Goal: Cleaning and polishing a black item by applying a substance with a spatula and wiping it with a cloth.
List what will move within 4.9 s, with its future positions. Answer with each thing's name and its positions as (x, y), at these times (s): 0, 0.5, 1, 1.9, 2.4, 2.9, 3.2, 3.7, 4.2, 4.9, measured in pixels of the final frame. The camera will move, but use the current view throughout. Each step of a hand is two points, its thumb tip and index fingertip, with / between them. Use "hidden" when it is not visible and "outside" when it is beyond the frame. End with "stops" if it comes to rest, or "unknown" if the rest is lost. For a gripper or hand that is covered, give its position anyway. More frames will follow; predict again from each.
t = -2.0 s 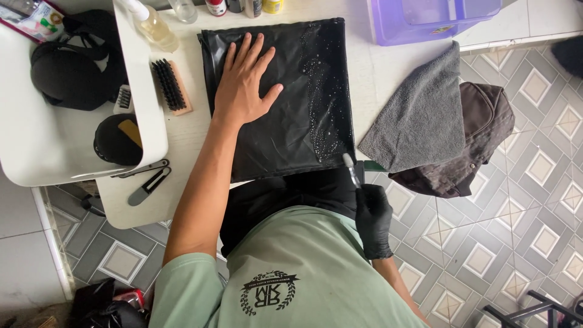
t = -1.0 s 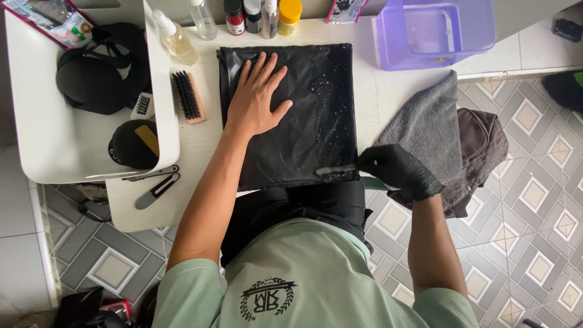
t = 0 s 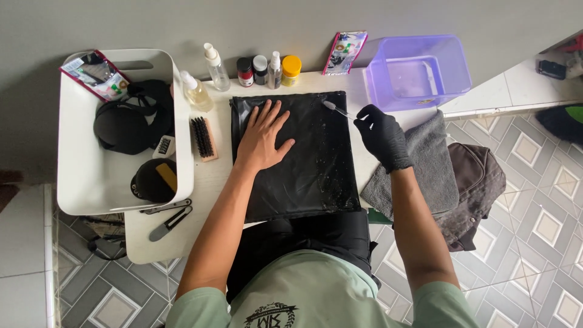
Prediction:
clear-handled toothbrush: (344, 113) (391, 105) (393, 111) stops
grey microfiber cloth: (422, 169) (422, 169) (422, 169) (422, 169) (481, 195) (352, 203) (318, 173) (325, 163) (329, 154) (342, 182)
left hand: (295, 141)/(289, 113) (294, 142)/(288, 114) (295, 142)/(288, 114) (295, 141)/(288, 114) (294, 140)/(289, 112) (294, 141)/(288, 113) (283, 147)/(288, 114) (290, 142)/(288, 113) (293, 137)/(288, 109) (295, 137)/(288, 108)
right hand: (355, 123)/(355, 116) (385, 121)/(384, 112) (385, 124)/(383, 119) (387, 156)/(410, 149) (486, 207)/(487, 210) (348, 204)/(343, 195) (321, 180)/(314, 163) (320, 150)/(320, 128) (313, 134)/(322, 105) (328, 194)/(329, 160)

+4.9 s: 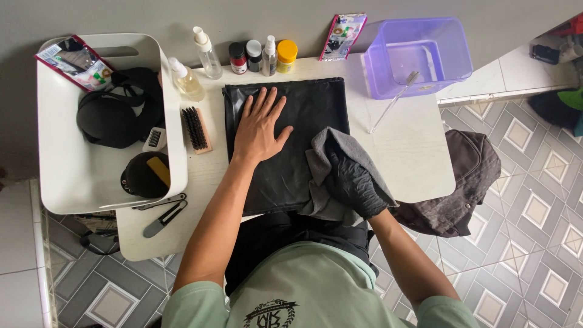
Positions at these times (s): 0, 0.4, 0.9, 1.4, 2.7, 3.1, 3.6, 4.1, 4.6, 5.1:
clear-handled toothbrush: (396, 99) (396, 99) (396, 99) (396, 99) (396, 99) (394, 100) (437, 50) (417, 53) (392, 69) (306, 107)
grey microfiber cloth: (342, 173) (350, 194) (352, 205) (377, 213) (409, 162) stops
left hand: (293, 128)/(285, 98) (293, 128)/(286, 99) (299, 132)/(299, 115) (366, 213)/(365, 205) (357, 183)/(358, 159) (263, 157)/(264, 146) (258, 155)/(258, 146) (256, 155)/(256, 148) stops
right hand: (326, 186)/(327, 151) (339, 214)/(334, 177) (345, 225)/(342, 191) (378, 213)/(388, 209) (409, 119)/(418, 100) (377, 112)/(382, 104) (437, 67)/(440, 57) (425, 58)/(420, 48) (401, 80)/(393, 65) (311, 117)/(308, 108)

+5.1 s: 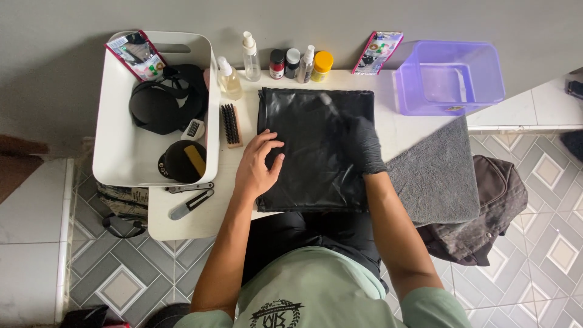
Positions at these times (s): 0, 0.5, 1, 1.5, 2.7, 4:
clear-handled toothbrush: (338, 114) (319, 112) (329, 108) (347, 112) (447, 87) (361, 143)
right hand: (341, 125)/(338, 116) (327, 120)/(325, 114) (326, 116)/(326, 114) (350, 128)/(346, 118) (459, 84)/(443, 81) (382, 148)/(375, 140)

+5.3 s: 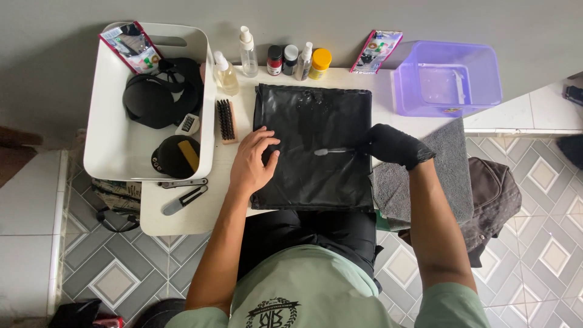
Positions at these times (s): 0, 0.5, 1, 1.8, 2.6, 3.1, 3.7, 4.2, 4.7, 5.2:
clear-handled toothbrush: (341, 150) (450, 96) (441, 102) (457, 78) (357, 118) (343, 135) (353, 151) (341, 197) (349, 212) (332, 212)
right hand: (360, 142)/(354, 140) (445, 126)/(450, 107) (449, 124)/(446, 109) (472, 94)/(461, 81) (371, 132)/(364, 130) (362, 139)/(358, 138) (372, 162)/(366, 158) (364, 195)/(353, 189) (373, 220)/(364, 213) (344, 219)/(339, 211)

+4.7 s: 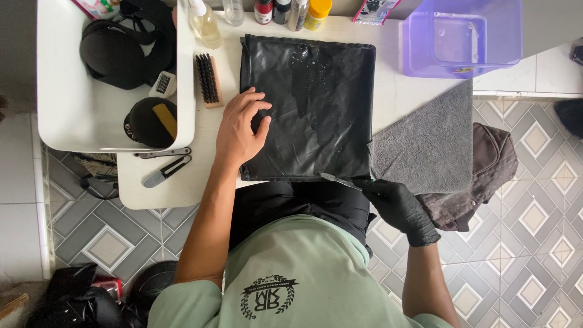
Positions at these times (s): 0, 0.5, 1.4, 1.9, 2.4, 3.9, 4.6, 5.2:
clear-handled toothbrush: (345, 183) (328, 184) (343, 171) (337, 166) (347, 143) (481, 35) (330, 117) (320, 125)
right hand: (370, 191)/(362, 183) (340, 191)/(335, 183) (359, 183)/(354, 174) (362, 171)/(352, 162) (367, 161)/(360, 154) (494, 43)/(484, 31) (356, 126)/(345, 115) (345, 130)/(337, 123)

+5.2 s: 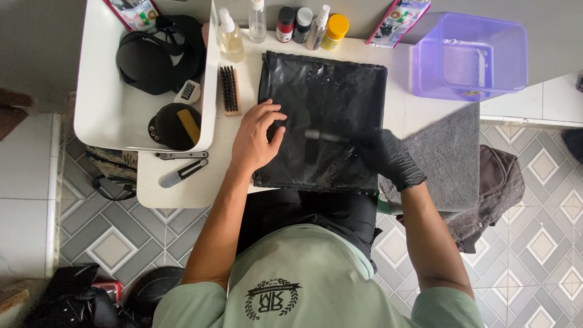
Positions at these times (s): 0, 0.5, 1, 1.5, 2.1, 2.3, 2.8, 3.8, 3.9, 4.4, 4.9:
clear-handled toothbrush: (332, 138) (333, 134) (332, 69) (352, 72) (365, 77) (324, 120) (343, 139) (336, 199) (330, 198) (330, 189) (338, 155)
right hand: (355, 144)/(347, 136) (357, 124)/(350, 118) (347, 80)/(346, 71) (362, 81)/(356, 71) (373, 93)/(367, 83) (344, 129)/(337, 121) (358, 160)/(352, 149) (350, 215)/(346, 203) (348, 216)/(342, 203) (349, 195)/(343, 188) (359, 160)/(354, 157)

